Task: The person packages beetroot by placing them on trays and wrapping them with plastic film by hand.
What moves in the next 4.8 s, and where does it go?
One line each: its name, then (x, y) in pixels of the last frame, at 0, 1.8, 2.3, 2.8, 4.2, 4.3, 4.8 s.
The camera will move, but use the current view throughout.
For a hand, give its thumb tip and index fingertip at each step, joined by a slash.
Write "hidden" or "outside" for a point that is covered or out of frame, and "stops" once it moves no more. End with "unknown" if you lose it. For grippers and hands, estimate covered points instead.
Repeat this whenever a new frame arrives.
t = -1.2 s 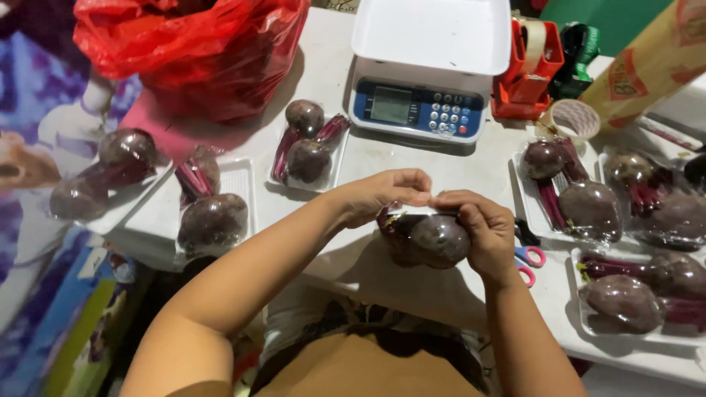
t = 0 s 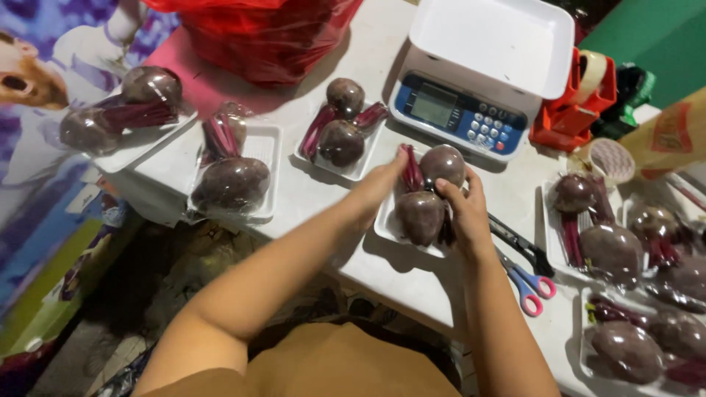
film-wrapped white tray of two beets: (426, 198) (404, 184) stops
film-wrapped white tray of large and small beet: (234, 167) (234, 167) (234, 167) (246, 160) (377, 375) stops
left hand: (407, 148)/(400, 163) (260, 221)/(269, 222) (156, 185)/(146, 170) (250, 165)/(229, 172) outside/(378, 326) outside/(378, 328) outside/(372, 320)
right hand: (437, 179)/(458, 163) (480, 350)/(505, 334) (495, 338)/(528, 319) (482, 324)/(509, 304) (440, 354)/(425, 332) (437, 350)/(421, 334) (449, 356)/(451, 365)

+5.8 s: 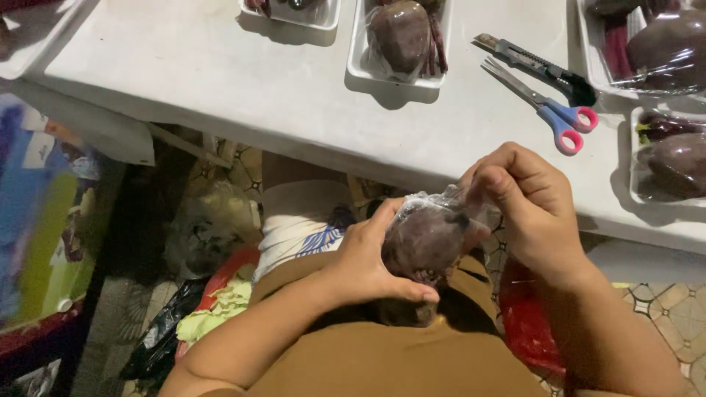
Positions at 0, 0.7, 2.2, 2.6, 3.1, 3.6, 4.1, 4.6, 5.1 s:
film-wrapped white tray of large and small beet: (421, 254) (420, 267) (397, 272) (387, 274) (390, 266) (358, 220) (404, 200) (443, 239) (455, 249)
left hand: (433, 297)/(413, 204) (427, 317)/(417, 217) (397, 184)/(393, 197) (380, 213)/(380, 208) (368, 205)/(394, 201) (314, 196)/(342, 182) (331, 234)/(349, 189) (371, 285)/(385, 179) (447, 285)/(452, 199)
right hand: (485, 170)/(477, 189) (474, 165)/(469, 183) (402, 172)/(399, 193) (385, 205)/(375, 216) (382, 206)/(360, 216) (435, 187)/(375, 192) (483, 250)/(447, 174) (480, 301)/(439, 189) (503, 256)/(486, 194)

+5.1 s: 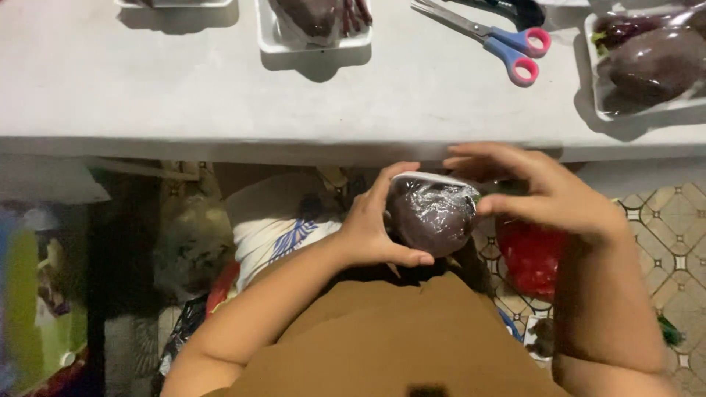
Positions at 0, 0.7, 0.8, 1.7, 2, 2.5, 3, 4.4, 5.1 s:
film-wrapped white tray of large and small beet: (432, 215) (434, 229) (433, 227) (426, 234) (420, 239) (427, 234) (433, 252) (438, 258) (399, 215)
left hand: (427, 258)/(415, 167) (427, 281)/(421, 177) (423, 275)/(418, 174) (442, 226)/(430, 214) (432, 243)/(421, 214) (437, 206)/(428, 202) (433, 187)/(422, 194) (380, 241)/(415, 224) (338, 167)/(389, 178)
right hand: (476, 218)/(447, 154) (484, 215)/(465, 201) (491, 194)/(481, 199) (462, 198)/(459, 208) (453, 193)/(460, 210) (473, 191)/(467, 204) (471, 156)/(465, 171) (429, 215)/(421, 213) (453, 186)/(434, 160)

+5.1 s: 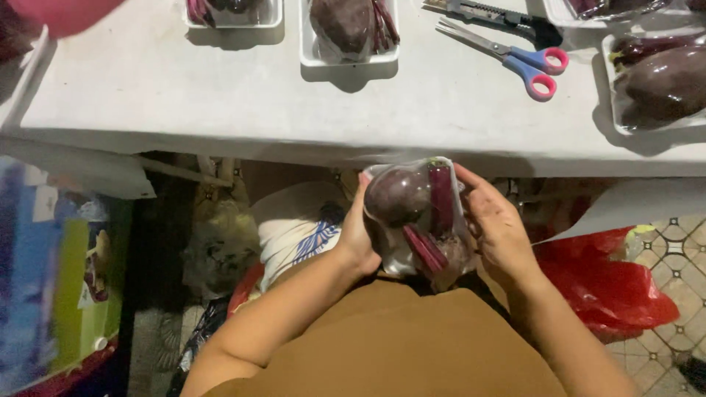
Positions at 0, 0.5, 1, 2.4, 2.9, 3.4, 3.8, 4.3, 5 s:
film-wrapped white tray of large and small beet: (419, 222) (421, 227) (415, 194) (153, 27) stops
film-wrapped white tray of long-stemmed beets: (13, 61) (13, 61) (13, 61) (13, 61) outside outside outside (403, 208) (349, 231)
left hand: (363, 170)/(410, 183) (360, 182)/(410, 189) (327, 152)/(379, 151) outside outside outside outside (391, 251)/(385, 158) (335, 261)/(321, 193)
right hand: (471, 190)/(454, 167) (463, 194)/(455, 172) (538, 194)/(464, 136) unknown

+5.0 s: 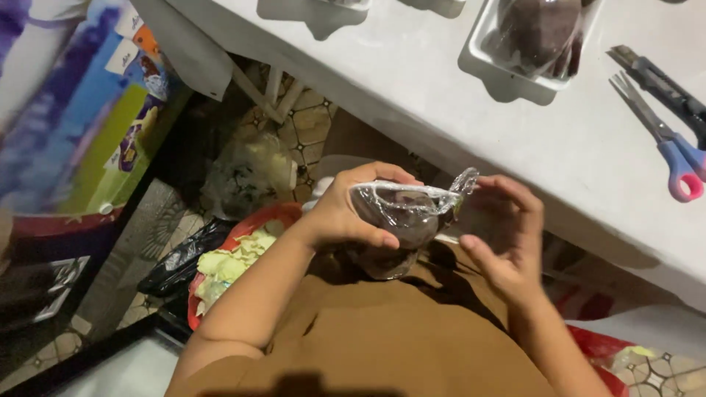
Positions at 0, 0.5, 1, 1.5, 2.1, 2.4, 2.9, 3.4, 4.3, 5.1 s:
film-wrapped white tray of long-stemmed beets: (399, 224) (387, 224) (381, 225) (373, 227) (376, 226) (380, 230) (377, 233) (368, 224) (374, 224) (337, 146)
left hand: (395, 250)/(409, 178) (390, 259)/(403, 196) (373, 213)/(375, 207) (374, 211)/(366, 210) (384, 205)/(376, 199) (385, 200)/(383, 205) (373, 181)/(371, 193) (366, 160)/(364, 167) (369, 185)/(378, 182) (257, 145)/(298, 123)
right hand: (456, 238)/(490, 180) (436, 225)/(431, 223) (445, 213)/(444, 218) (439, 223)/(437, 227) (424, 231)/(421, 217) (425, 214)/(425, 220) (415, 184)/(416, 188) (400, 172)/(400, 170) (404, 189)/(399, 183) (412, 183)/(389, 166)

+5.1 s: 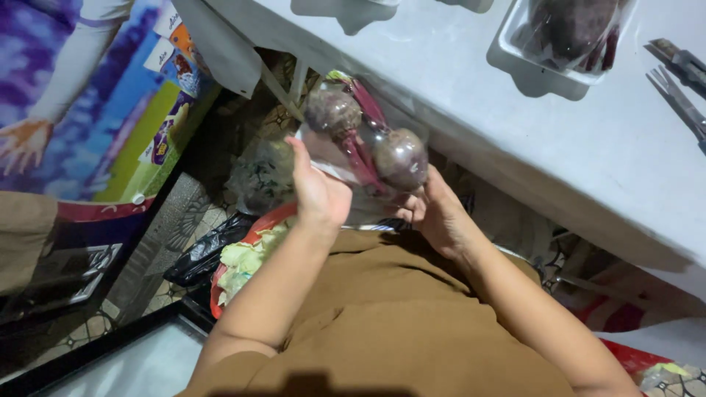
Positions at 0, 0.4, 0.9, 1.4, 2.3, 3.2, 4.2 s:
film-wrapped white tray of long-stemmed beets: (362, 141) (396, 170) (389, 225) (383, 234) (397, 238) (385, 239) (387, 223)
left hand: (285, 138)/(324, 118) (274, 185)/(346, 186) (369, 232)/(382, 190) (375, 223)/(374, 214) (386, 233)/(402, 205) (376, 183)/(377, 195) (408, 166)/(405, 171)
right hand: (436, 180)/(412, 163) (423, 207)/(442, 137) (405, 263)/(401, 187) (426, 237)/(417, 210) (461, 216)/(442, 218) (405, 213)/(406, 218) (405, 177)/(407, 183)

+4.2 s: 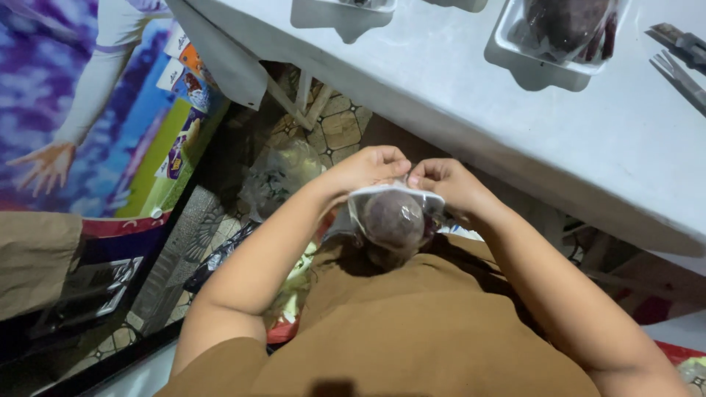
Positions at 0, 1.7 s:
film-wrapped white tray of long-stemmed beets: (395, 224) (404, 194)
left hand: (412, 166)/(410, 171) (358, 165)/(371, 173)
right hand: (411, 178)/(413, 184) (449, 177)/(427, 176)

